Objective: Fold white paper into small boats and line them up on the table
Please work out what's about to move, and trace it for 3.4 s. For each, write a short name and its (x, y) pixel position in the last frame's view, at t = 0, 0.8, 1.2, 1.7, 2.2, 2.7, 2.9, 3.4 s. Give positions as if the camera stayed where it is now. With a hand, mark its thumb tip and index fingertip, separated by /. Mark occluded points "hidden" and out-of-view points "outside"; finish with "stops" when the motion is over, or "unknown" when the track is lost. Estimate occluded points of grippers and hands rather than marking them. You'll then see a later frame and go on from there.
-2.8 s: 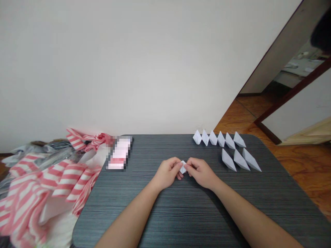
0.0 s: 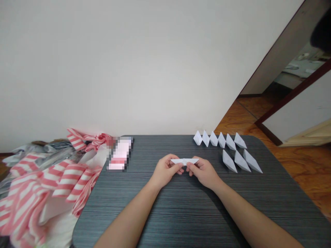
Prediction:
left hand: (183, 164)/(180, 162) (184, 166)/(182, 163) (184, 168)/(182, 170) (184, 167)/(185, 171) (184, 166)/(182, 170) (182, 164)/(180, 169) (182, 164)/(181, 168) (184, 167)/(183, 173)

